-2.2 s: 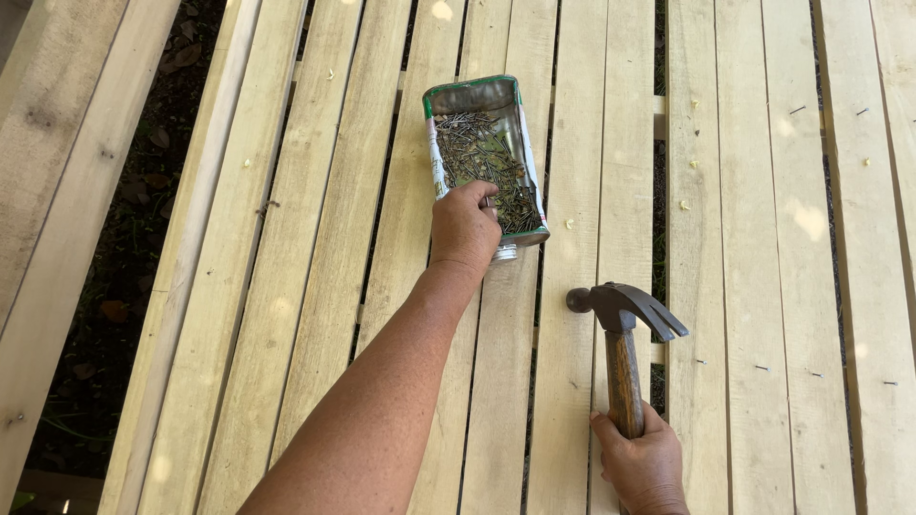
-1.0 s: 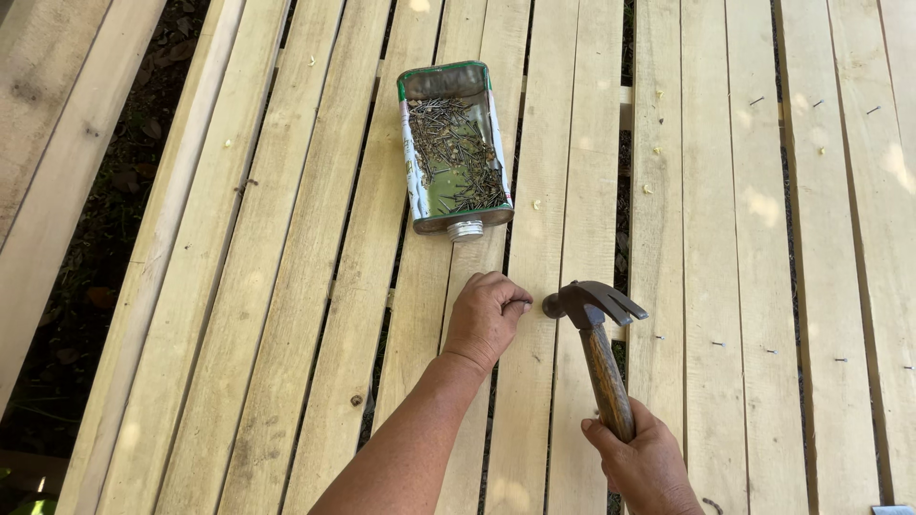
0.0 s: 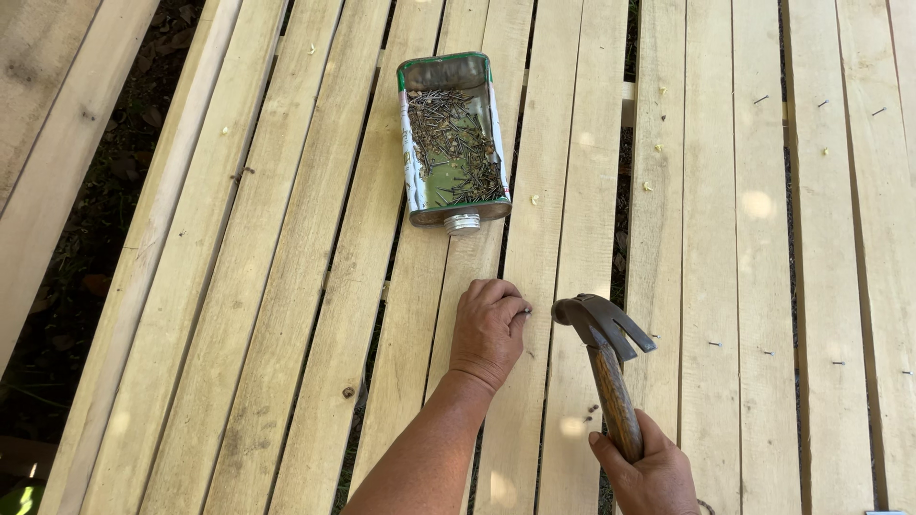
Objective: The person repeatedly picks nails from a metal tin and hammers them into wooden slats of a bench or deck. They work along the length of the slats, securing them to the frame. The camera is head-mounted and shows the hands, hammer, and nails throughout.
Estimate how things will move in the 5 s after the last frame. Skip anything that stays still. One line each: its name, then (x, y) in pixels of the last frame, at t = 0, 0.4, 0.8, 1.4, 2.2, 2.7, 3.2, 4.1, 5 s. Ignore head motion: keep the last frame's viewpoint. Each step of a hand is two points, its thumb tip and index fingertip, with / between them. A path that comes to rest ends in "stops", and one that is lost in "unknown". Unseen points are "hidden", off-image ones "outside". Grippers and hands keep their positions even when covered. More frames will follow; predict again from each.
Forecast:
claw hammer with wooden handle: (604, 360) (576, 356) (588, 360) (605, 359) (620, 372) (599, 356) (596, 339) (599, 342) (591, 334)
left hand: (527, 313)/(528, 312) (525, 315)/(524, 317) (530, 312)/(529, 313) (567, 405)/(570, 377) (575, 403)/(573, 375) (575, 405)/(572, 378) (579, 404)/(576, 373) (575, 402)/(575, 376) (500, 206)/(510, 188)
right hand: (596, 429)/(614, 426) (588, 425)/(598, 420) (595, 431)/(606, 430) (601, 420)/(618, 417) (603, 404)/(613, 406) (626, 428)/(636, 426) (610, 411)/(622, 401) (596, 411)/(607, 400) (565, 393)/(581, 396)

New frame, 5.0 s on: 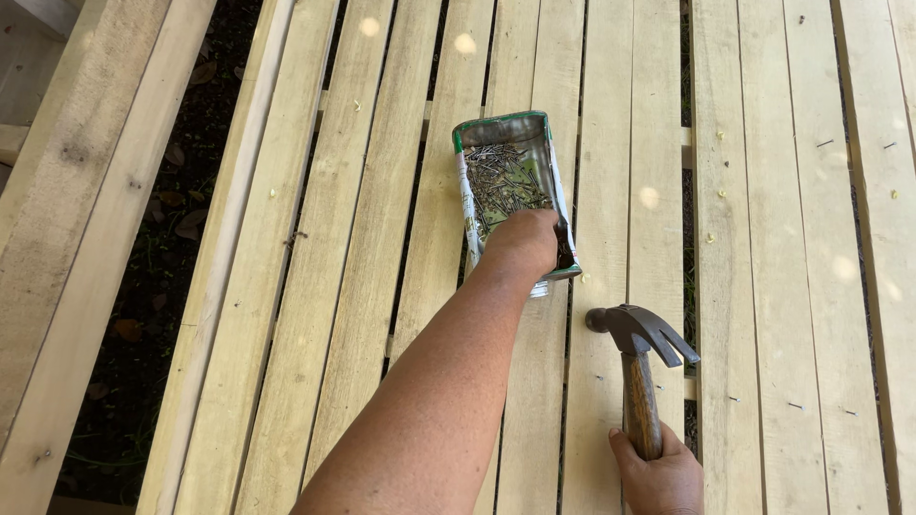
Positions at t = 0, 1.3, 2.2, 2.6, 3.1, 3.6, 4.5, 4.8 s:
cut-open metal tin of nails: (514, 196) (514, 196) (513, 198) (505, 197) (465, 178) stops
left hand: (545, 248)/(554, 228) (523, 236)/(531, 235) (533, 248)/(513, 204) (520, 238)/(523, 220) (505, 201)/(508, 199) (484, 217)/(474, 207) (535, 344)/(546, 339) (527, 320)/(536, 305)
right hand: (615, 434)/(630, 435) (608, 416)/(620, 428) (609, 423)/(624, 427) (609, 432)/(631, 424) (609, 436)/(627, 436) (611, 427)/(630, 427) (609, 417)/(621, 421) (610, 417)/(620, 425)

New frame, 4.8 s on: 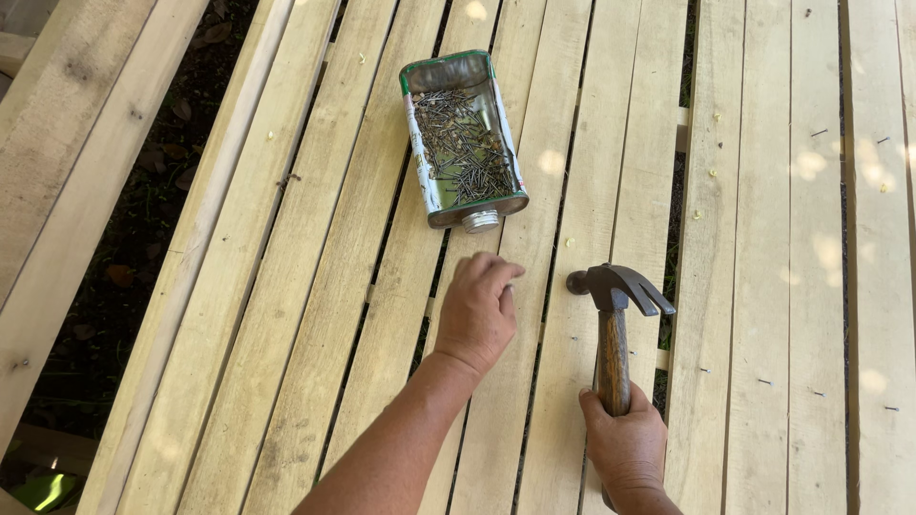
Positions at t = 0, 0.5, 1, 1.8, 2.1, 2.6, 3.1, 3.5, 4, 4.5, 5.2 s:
claw hammer with wooden handle: (613, 333) (610, 342) (606, 358) (614, 339) (613, 334) (614, 331) (608, 325) (607, 323) (608, 324) (610, 325) (588, 366)
small steel nail: hidden hidden hidden (475, 164) (514, 266) (506, 286) (503, 311) (507, 307) (517, 314) stops
left hand: (511, 287)/(522, 274) (502, 182)/(509, 176) (498, 178)/(500, 177) (477, 161)/(476, 161) (519, 264)/(524, 258) (520, 289)/(522, 288) (510, 309)/(509, 311) (513, 304)/(511, 310) (520, 315)/(517, 313) (527, 317)/(521, 317) (524, 320)/(520, 323)
right hand: (585, 393)/(595, 403) (584, 402)/(602, 407) (584, 417)/(598, 424) (590, 399)/(606, 407) (588, 395)/(607, 401) (588, 389)/(605, 393) (583, 387)/(599, 391) (583, 386)/(596, 392) (583, 387)/(597, 397) (585, 388)/(600, 394) (574, 434)/(590, 437)

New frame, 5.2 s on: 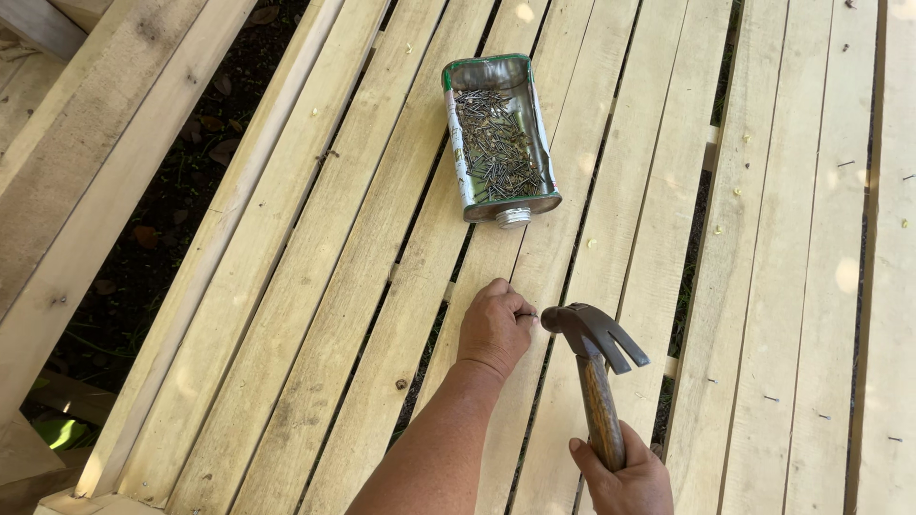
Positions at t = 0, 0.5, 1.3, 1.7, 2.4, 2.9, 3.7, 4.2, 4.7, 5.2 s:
claw hammer with wooden handle: (593, 372) (577, 363) (599, 372) (576, 372) (622, 378) (576, 370) (578, 366) (581, 315) (589, 346) (588, 376)
cut-open metal tin of nails: (499, 139) (499, 139) (499, 139) (499, 139) (499, 139) (499, 139) (499, 139) (499, 139) (506, 146) (510, 159)
left hand: (536, 318)/(531, 321) (527, 316)/(523, 320) (514, 353)/(476, 311) (515, 354)/(477, 313) (514, 350)/(479, 303) (514, 350)/(482, 304) (516, 352)/(482, 310) (523, 343)/(489, 293) (508, 177)/(515, 167) (541, 198)/(542, 191)
right hand: (573, 436)/(588, 442) (574, 429)/(589, 437) (584, 431)/(606, 425) (574, 433)/(597, 417) (585, 418)/(597, 415) (575, 430)/(593, 415) (574, 431)/(592, 420) (557, 372)/(570, 384) (574, 401)/(595, 394) (576, 422)/(588, 427)

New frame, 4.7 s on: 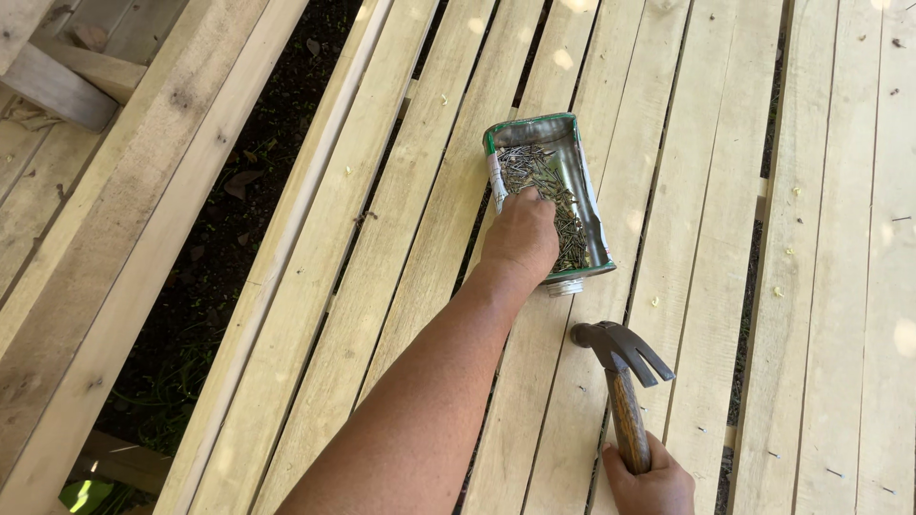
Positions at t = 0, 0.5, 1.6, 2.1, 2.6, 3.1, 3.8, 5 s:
claw hammer with wooden handle: (621, 386) (620, 414) (604, 379) (602, 372) (600, 370) (602, 369) (606, 360) (612, 360)
small steel nail: hidden hidden hidden hidden hidden (575, 276) (515, 334) (525, 351)
left hand: (545, 225)/(550, 213) (575, 243)/(576, 234) (569, 231)/(574, 231) (538, 243)/(536, 224) (552, 266)/(558, 248) (572, 273)/(574, 267) (521, 335)/(522, 335) (526, 353)/(525, 353)
right hand: (609, 445)/(629, 436) (610, 465)/(622, 468) (596, 439)/(610, 448) (593, 434)/(608, 448) (591, 433)/(607, 453) (593, 431)/(607, 451) (596, 425)/(611, 440) (598, 427)/(613, 427)

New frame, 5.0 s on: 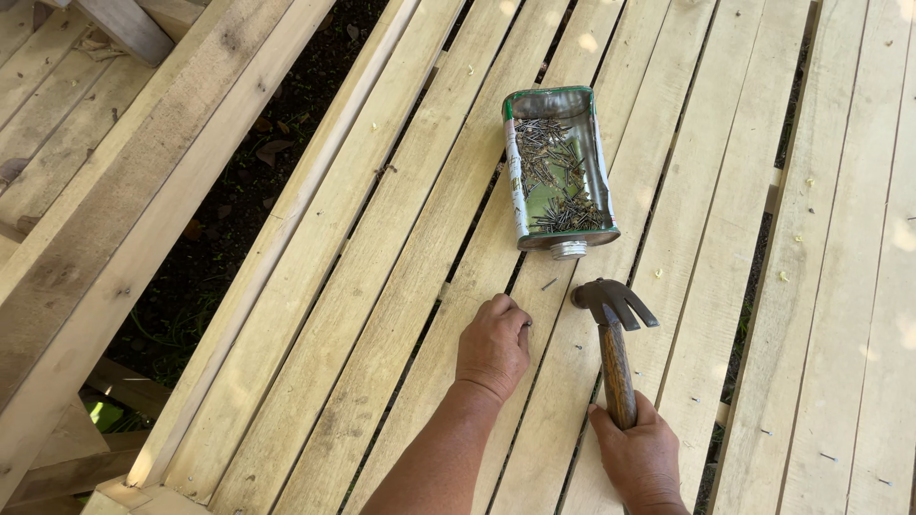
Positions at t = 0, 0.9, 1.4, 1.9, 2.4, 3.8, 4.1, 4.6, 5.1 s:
claw hammer with wooden handle: (613, 343) (578, 366) (600, 373) (603, 385) (595, 371) (569, 348) (562, 352) (563, 346) (539, 328)
small steel nail: (548, 283) (548, 283) (548, 283) (524, 282) (502, 281) (472, 294) (479, 294) (486, 299) (483, 303)
left hand: (528, 325)/(526, 326) (527, 326)/(524, 328) (519, 323)/(524, 321) (540, 279)/(537, 276) (503, 284)/(511, 279) (475, 292)/(478, 293) (480, 293)/(480, 291) (490, 300)/(487, 299) (486, 300)/(485, 299)
right hand: (593, 407)/(608, 411) (577, 430)/(590, 434) (591, 439)/(614, 429) (597, 452)/(612, 447) (587, 433)/(602, 433) (567, 413)/(584, 407) (560, 417)/(577, 411) (559, 410)/(580, 399) (545, 392)/(558, 396)

